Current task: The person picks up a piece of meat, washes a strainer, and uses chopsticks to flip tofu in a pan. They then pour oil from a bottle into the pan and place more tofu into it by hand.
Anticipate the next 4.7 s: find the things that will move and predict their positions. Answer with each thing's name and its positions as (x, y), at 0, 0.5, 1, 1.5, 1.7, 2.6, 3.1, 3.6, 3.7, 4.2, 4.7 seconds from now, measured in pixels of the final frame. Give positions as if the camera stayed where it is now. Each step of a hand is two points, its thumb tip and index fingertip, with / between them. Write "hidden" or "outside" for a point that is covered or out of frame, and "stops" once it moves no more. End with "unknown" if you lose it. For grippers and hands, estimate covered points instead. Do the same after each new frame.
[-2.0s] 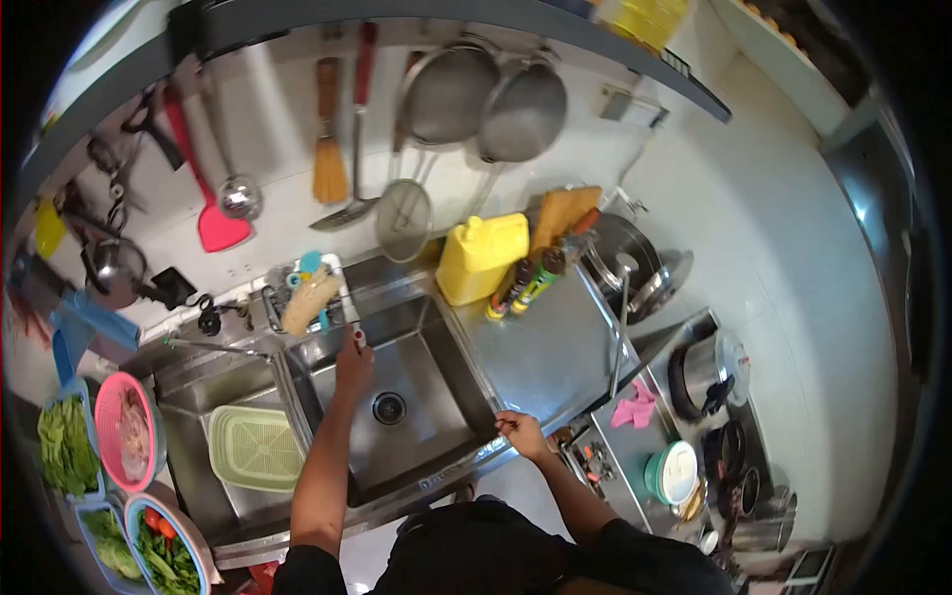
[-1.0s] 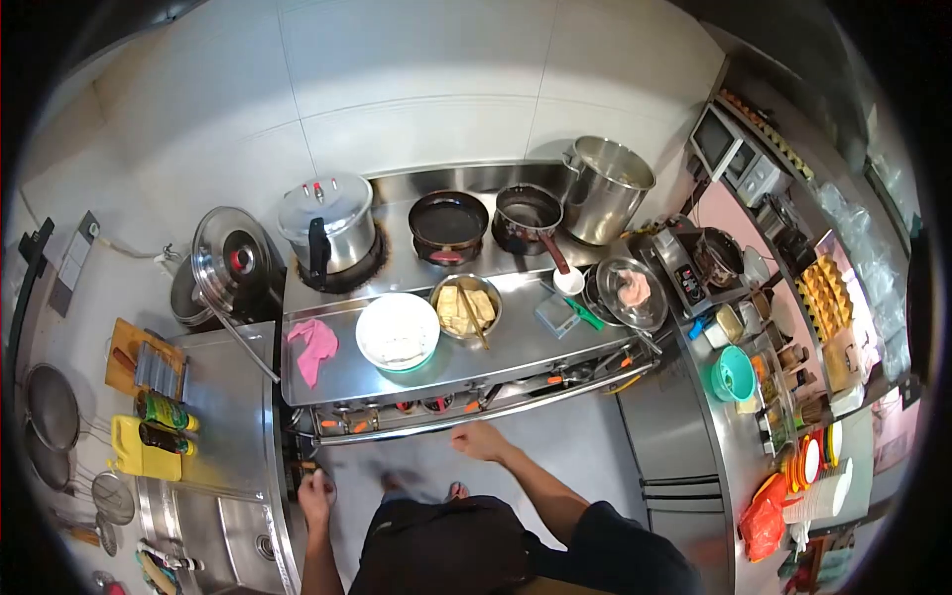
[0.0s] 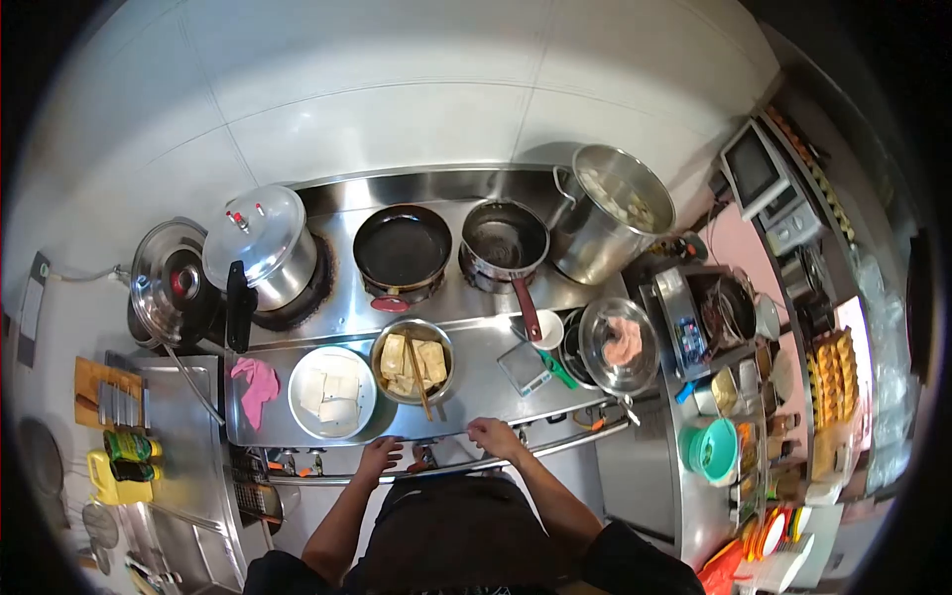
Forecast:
oil squeeze bottle with red cap: hidden hidden hidden hidden hidden (411, 289) (470, 236) (429, 219) (450, 218) (458, 233) (446, 251)
left hand: (392, 439)/(396, 441) (384, 483)/(384, 482) unknown

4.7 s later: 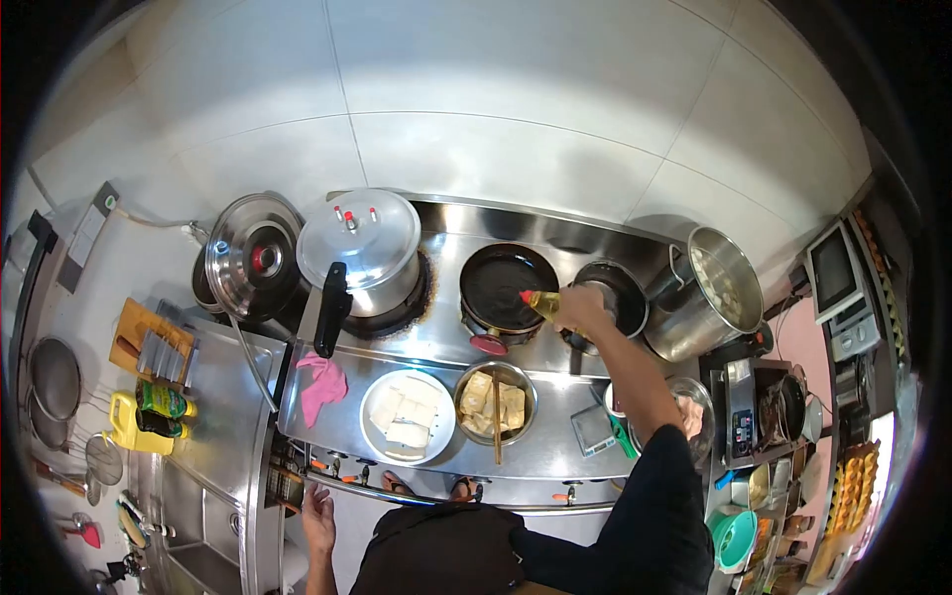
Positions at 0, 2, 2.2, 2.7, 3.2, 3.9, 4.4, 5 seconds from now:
pair of wooden chopsticks: (497, 416) (497, 416) (494, 418) (486, 427) (407, 448) (501, 414) (487, 419) (487, 419)
right hand: (562, 330)/(568, 310) (397, 477)/(405, 477) (484, 451)/(498, 454) (487, 460)/(482, 469) (421, 467)/(424, 460) (501, 427)/(497, 419) (401, 453)/(402, 446) (400, 438)/(402, 430)

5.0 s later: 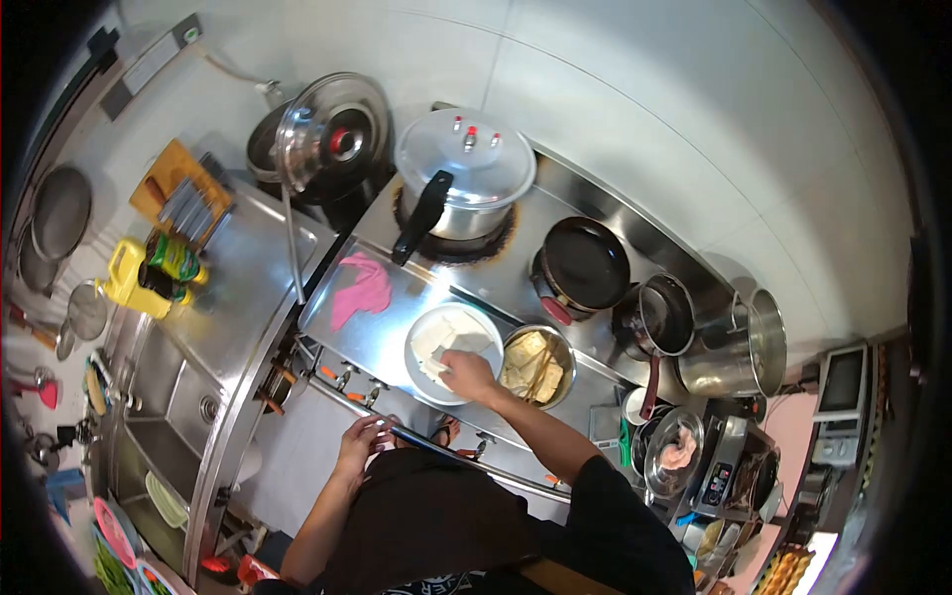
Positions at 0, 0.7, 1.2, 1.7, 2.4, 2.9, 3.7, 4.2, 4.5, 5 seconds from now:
white tofu slice: (434, 367) (562, 258) stops
white tofu slice: (469, 326) (469, 326) (469, 326) (453, 332) (431, 340) (588, 260) (576, 267) (571, 262) stops
left hand: (378, 426)/(380, 419) (361, 450)/(362, 442) (366, 436)/(365, 428) (360, 456)/(359, 448) (364, 451)/(363, 443) (366, 454)/(363, 447) (364, 453)/(362, 446) (361, 455)/(359, 447) stops
right hand: (443, 374)/(446, 366) (569, 249)/(576, 249) (462, 352)/(459, 347) (437, 349)/(423, 332) (444, 334)/(438, 330) (592, 258)/(598, 257) (589, 266)/(589, 262) (583, 277)/(572, 265) (503, 329)/(497, 321) (441, 373)/(444, 357)

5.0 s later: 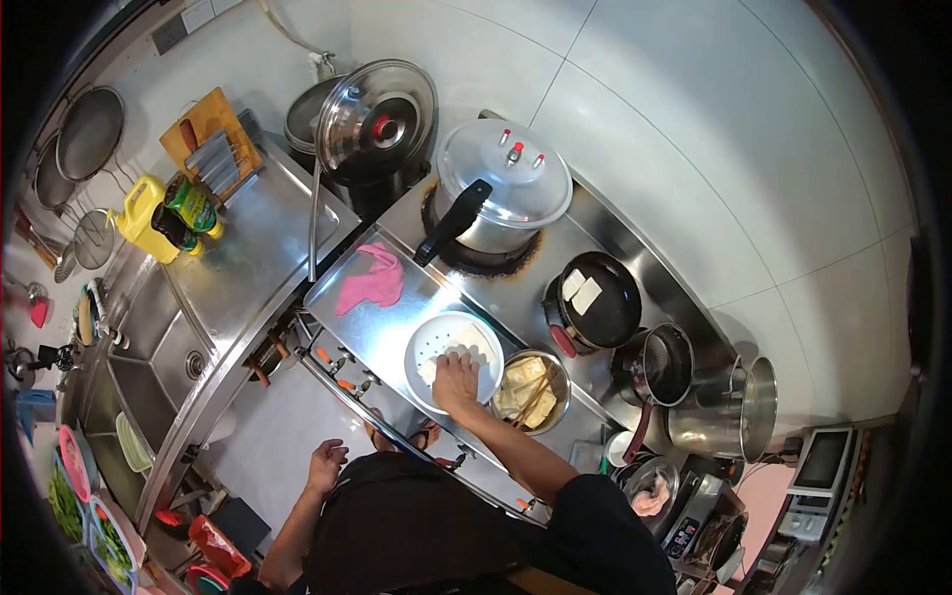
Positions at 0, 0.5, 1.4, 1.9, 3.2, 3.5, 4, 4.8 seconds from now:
white tofu slice: hidden (488, 340) (606, 309) stops
white tofu slice: hidden hidden (469, 343) (469, 343) (464, 340) (475, 347) (628, 318) (624, 314)
right hand: (438, 380)/(444, 364) (491, 349)/(495, 345) (625, 330)/(629, 328) (469, 354)/(478, 342) (471, 348)/(477, 340) (479, 343)/(484, 339) (636, 317)/(640, 317) (633, 313)/(636, 314)

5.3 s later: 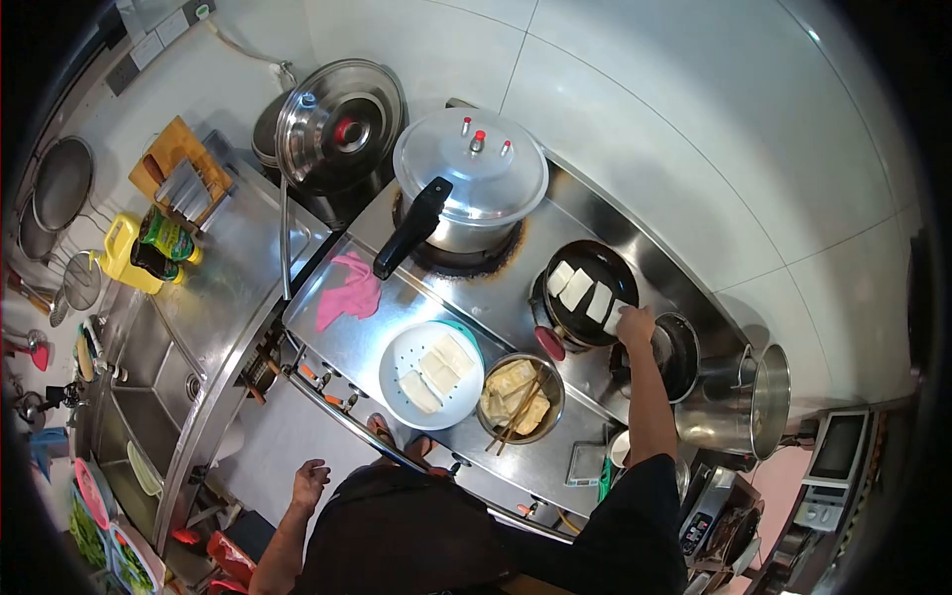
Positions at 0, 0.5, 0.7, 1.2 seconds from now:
right hand: (625, 319)/(621, 315) (612, 319)/(610, 314) (610, 323)/(607, 317) (599, 318)/(591, 304)

